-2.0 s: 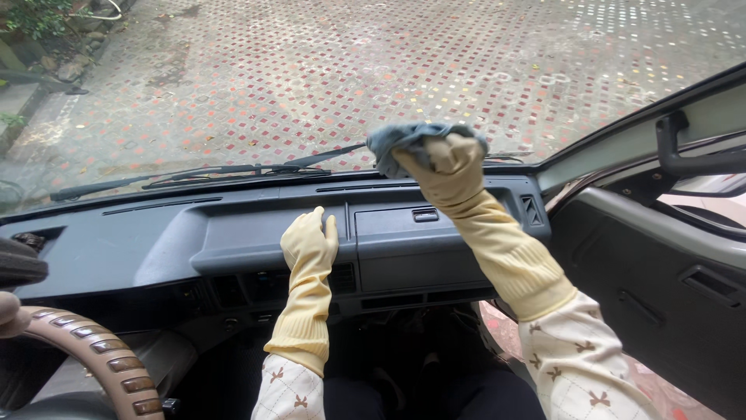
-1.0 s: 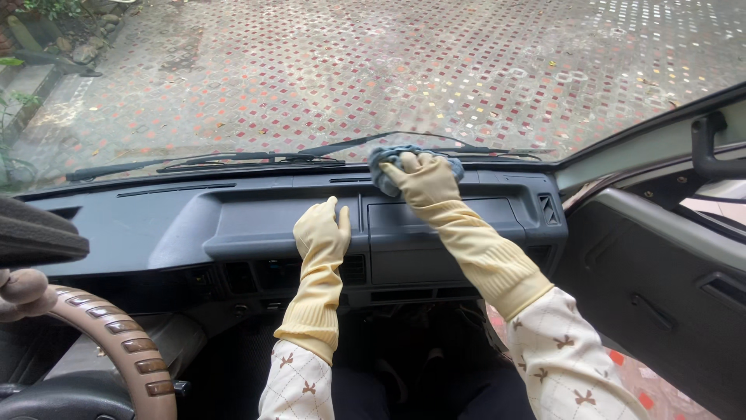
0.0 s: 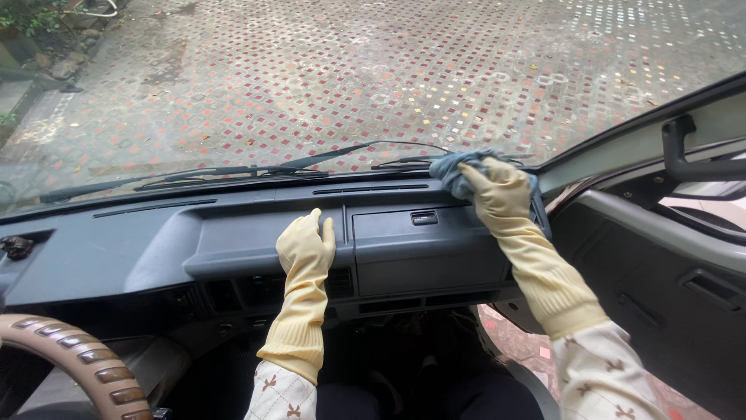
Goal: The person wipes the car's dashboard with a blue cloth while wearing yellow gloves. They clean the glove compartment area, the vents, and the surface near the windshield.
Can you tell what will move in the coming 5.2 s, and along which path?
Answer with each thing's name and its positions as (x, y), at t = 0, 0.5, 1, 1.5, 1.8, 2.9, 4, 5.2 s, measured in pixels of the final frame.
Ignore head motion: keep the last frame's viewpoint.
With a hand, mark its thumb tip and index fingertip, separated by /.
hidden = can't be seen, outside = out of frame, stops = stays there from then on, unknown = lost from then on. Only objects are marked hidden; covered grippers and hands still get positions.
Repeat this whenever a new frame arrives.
blue cloth: (480, 175) (559, 143) (559, 144) (423, 176) (411, 158) (388, 115) (431, 193) (502, 216)
right hand: (460, 167)/(474, 170) (567, 147)/(575, 134) (573, 159)/(580, 126) (408, 166)/(406, 169) (428, 166)/(422, 146) (365, 164)/(367, 127) (428, 211)/(414, 179) (469, 215)/(483, 197)

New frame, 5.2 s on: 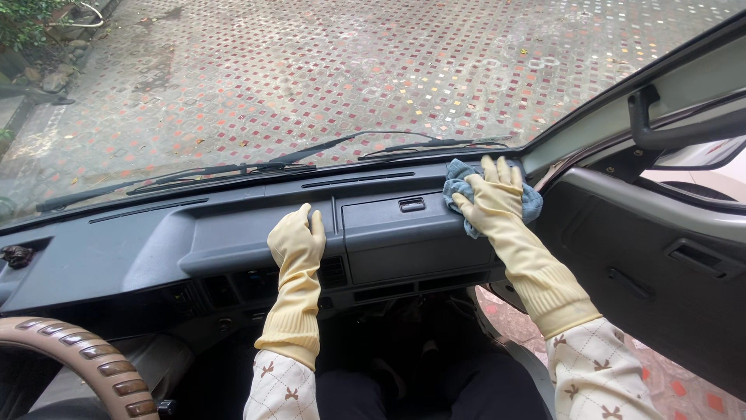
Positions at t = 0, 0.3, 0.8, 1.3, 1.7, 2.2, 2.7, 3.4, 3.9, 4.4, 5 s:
blue cloth: (487, 196) (474, 201) (372, 207) (418, 206) (485, 199) (484, 198) (457, 206) (366, 217) (411, 212) (483, 201) (475, 191)
right hand: (456, 198)/(469, 179) (428, 203)/(444, 171) (327, 234)/(328, 202) (383, 216)/(387, 190) (457, 198)/(467, 176) (456, 199)/(477, 162) (429, 210)/(445, 178) (342, 234)/(350, 199) (386, 221)/(396, 188) (463, 205)/(476, 177) (456, 189)/(470, 165)

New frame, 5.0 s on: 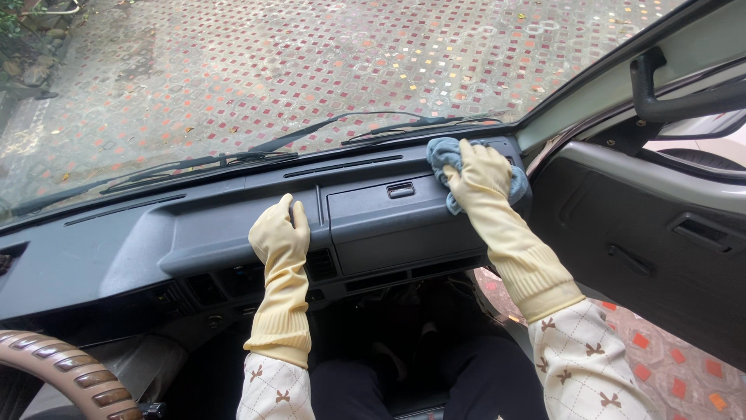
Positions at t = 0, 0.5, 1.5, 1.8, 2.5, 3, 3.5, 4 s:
blue cloth: (469, 173) (404, 191) (360, 206) (360, 206) (361, 196) (278, 204) (281, 210) (296, 201)
left hand: (298, 204)/(289, 197) (296, 205)/(288, 197) (301, 203)/(290, 196) (318, 203)/(299, 178) (413, 232)/(423, 192) (326, 210)/(318, 181) (326, 212)/(318, 183) (347, 204)/(336, 182)
right hand: (447, 171)/(462, 144) (380, 204)/(382, 175) (435, 175)/(443, 150) (435, 177)/(446, 151) (437, 176)/(446, 152) stops

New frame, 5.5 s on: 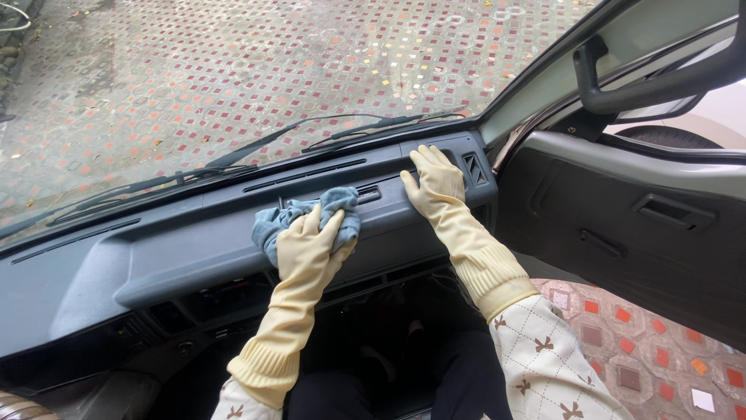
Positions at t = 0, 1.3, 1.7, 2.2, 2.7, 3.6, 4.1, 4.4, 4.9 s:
blue cloth: (305, 224) (223, 242) (242, 230) (164, 266) (307, 243) (325, 244) (319, 210) (322, 210) (339, 236)
left hand: (347, 244)/(337, 210) (268, 234)/(246, 213) (284, 224)/(263, 201) (210, 247)/(179, 229) (347, 265)/(345, 236) (364, 270)/(366, 247) (365, 212)/(354, 187) (367, 217)/(359, 189) (366, 274)/(382, 247)

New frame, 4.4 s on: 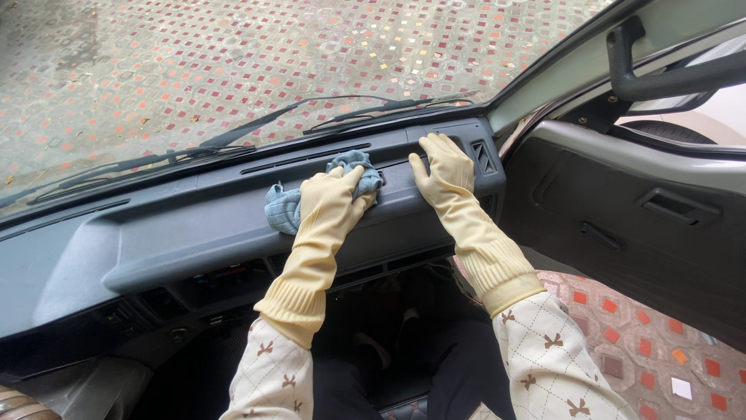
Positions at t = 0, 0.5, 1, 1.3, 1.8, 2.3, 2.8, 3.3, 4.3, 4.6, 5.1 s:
blue cloth: (323, 191) (340, 218) (337, 193) (335, 186) (355, 196) (356, 190) (367, 186) (352, 198) (308, 209) (334, 203) (334, 192)
left hand: (370, 200)/(362, 170) (367, 258)/(385, 230) (386, 204)/(376, 175) (382, 189)/(372, 167) (395, 225)/(404, 186) (407, 199)/(398, 170) (415, 208)/(411, 172) (394, 229)/(400, 187) (348, 225)/(341, 190) (378, 217)/(370, 179) (380, 194)/(362, 161)

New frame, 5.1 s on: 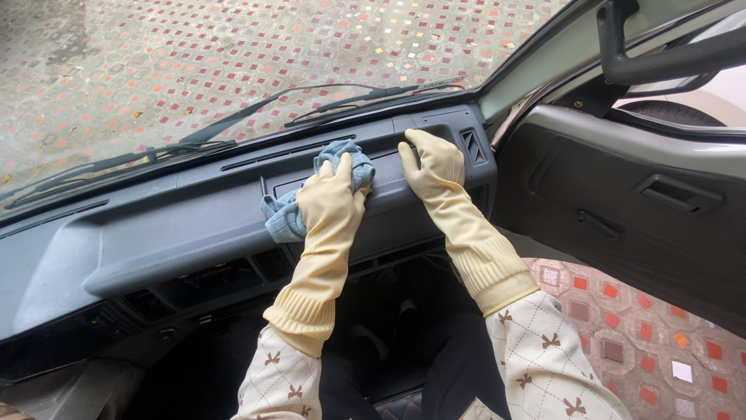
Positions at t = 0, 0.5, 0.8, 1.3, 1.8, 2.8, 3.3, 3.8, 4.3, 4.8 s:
blue cloth: (319, 189) (328, 209) (319, 198) (324, 190) (337, 227) (295, 195) (301, 226) (259, 208) (240, 205) (245, 231)
left hand: (368, 190)/(348, 156) (367, 228)/(364, 188) (369, 203)/(352, 168) (369, 205)/(364, 163) (365, 248)/(381, 239) (344, 200)/(323, 165) (333, 240)/(344, 218) (308, 213)/(287, 175) (291, 200)/(265, 169) (298, 230)/(276, 203)

